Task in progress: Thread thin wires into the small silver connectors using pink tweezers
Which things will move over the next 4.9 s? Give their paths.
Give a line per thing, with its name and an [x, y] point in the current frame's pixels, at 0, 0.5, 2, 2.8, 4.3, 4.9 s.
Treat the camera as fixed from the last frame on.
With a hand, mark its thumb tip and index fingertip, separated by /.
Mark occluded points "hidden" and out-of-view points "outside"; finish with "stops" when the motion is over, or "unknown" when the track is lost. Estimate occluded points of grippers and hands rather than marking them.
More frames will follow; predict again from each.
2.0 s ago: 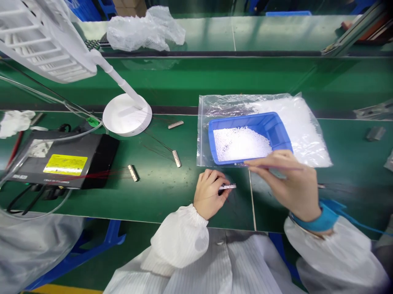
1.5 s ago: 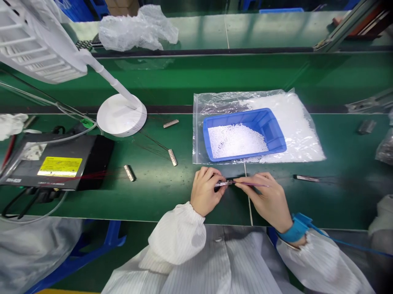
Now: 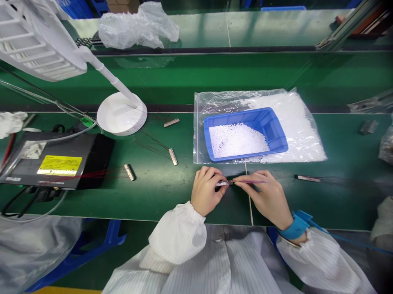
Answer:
pink tweezers: [249, 182] [244, 183] [235, 183] [246, 179] [243, 176] [239, 185]

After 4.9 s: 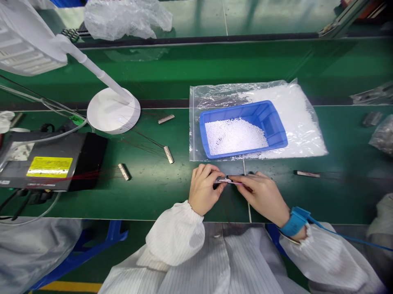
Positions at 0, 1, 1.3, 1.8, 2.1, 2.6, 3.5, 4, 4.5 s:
pink tweezers: [237, 183] [239, 177] [238, 177] [293, 171] [253, 173] [252, 177] stops
right hand: [238, 183]/[229, 180] [234, 178]/[231, 178] [236, 176]/[231, 176] [284, 160]/[259, 161] [240, 174]/[236, 175] [238, 177]/[234, 179] stops

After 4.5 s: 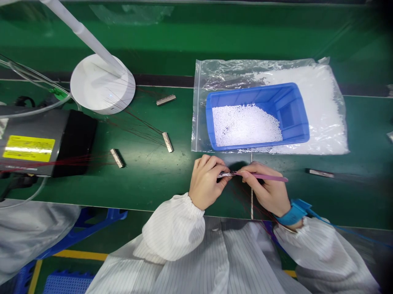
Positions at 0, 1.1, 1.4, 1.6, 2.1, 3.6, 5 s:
pink tweezers: [260, 176] [257, 177] [277, 178] [348, 169] [262, 121] [249, 112] [259, 171]
right hand: [243, 174]/[239, 176] [240, 175]/[236, 176] [254, 173]/[248, 172] [303, 159]/[304, 143] [246, 126]/[243, 125] [239, 116]/[238, 121] [244, 174]/[239, 173]

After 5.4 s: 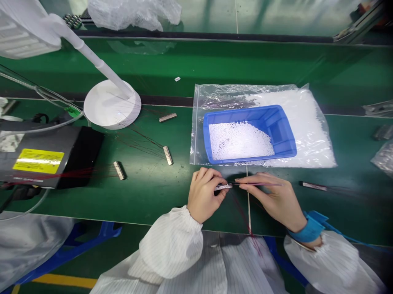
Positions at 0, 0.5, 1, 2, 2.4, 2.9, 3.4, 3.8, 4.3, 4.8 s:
pink tweezers: [255, 184] [252, 184] [251, 185] [251, 185] [249, 185] [250, 184] [273, 180] [292, 171] [300, 152] [248, 138]
right hand: [242, 187]/[237, 184] [239, 186]/[234, 186] [239, 188]/[235, 186] [240, 187]/[235, 187] [237, 186]/[233, 186] [238, 186]/[234, 186] [254, 183]/[249, 180] [267, 173]/[264, 167] [268, 154]/[265, 149] [236, 142]/[234, 143]

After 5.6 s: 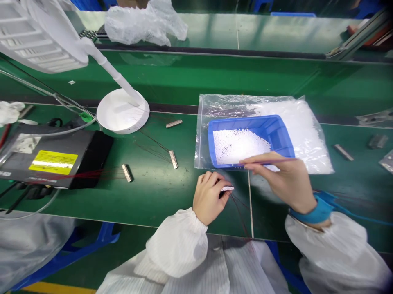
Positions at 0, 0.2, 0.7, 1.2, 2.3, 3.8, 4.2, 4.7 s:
pink tweezers: [267, 162] [261, 181] [253, 186] [253, 186] [253, 186] [272, 159] [252, 142] [247, 143]
right hand: [247, 165]/[243, 165] [246, 184]/[241, 183] [241, 188]/[237, 188] [241, 188]/[237, 188] [240, 188]/[237, 187] [252, 162]/[249, 162] [241, 146]/[240, 148] [237, 147]/[236, 149]

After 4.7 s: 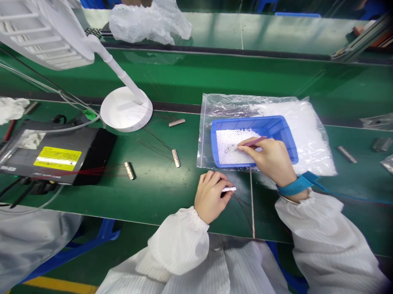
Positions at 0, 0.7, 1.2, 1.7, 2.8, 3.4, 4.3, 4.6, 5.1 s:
pink tweezers: [251, 143] [309, 171] [260, 186] [258, 187] [255, 189] [255, 191] [261, 193] [256, 193] [255, 193]
left hand: [233, 189]/[232, 188] [232, 189]/[234, 185] [233, 190]/[233, 186] [233, 189]/[234, 187] [234, 189]/[234, 187] [234, 189]/[234, 187] [220, 193]/[221, 184] stops
right hand: [240, 147]/[239, 149] [277, 170]/[273, 167] [247, 188]/[243, 185] [245, 190]/[242, 187] [243, 190]/[241, 189] [244, 192]/[240, 190] [256, 193]/[245, 192] [250, 194]/[246, 202] [249, 196]/[246, 203]

